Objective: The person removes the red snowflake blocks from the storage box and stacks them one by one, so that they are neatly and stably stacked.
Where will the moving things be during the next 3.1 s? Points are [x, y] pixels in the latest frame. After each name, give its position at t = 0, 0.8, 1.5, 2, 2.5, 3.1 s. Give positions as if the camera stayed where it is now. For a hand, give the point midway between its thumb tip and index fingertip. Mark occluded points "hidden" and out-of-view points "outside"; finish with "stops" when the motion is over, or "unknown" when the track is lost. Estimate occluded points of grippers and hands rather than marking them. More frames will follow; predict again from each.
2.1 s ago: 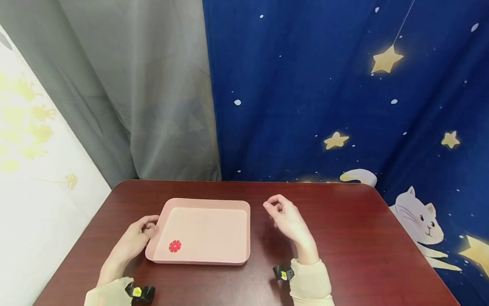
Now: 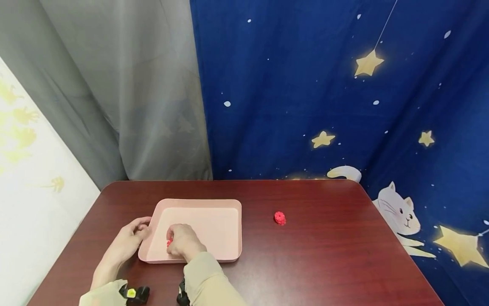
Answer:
red snowflake block: [169, 244] [176, 244] [187, 223] [226, 201] [260, 200] [280, 210]
right hand: [164, 247] [173, 248] [177, 229] [217, 202] [255, 201] [275, 210]

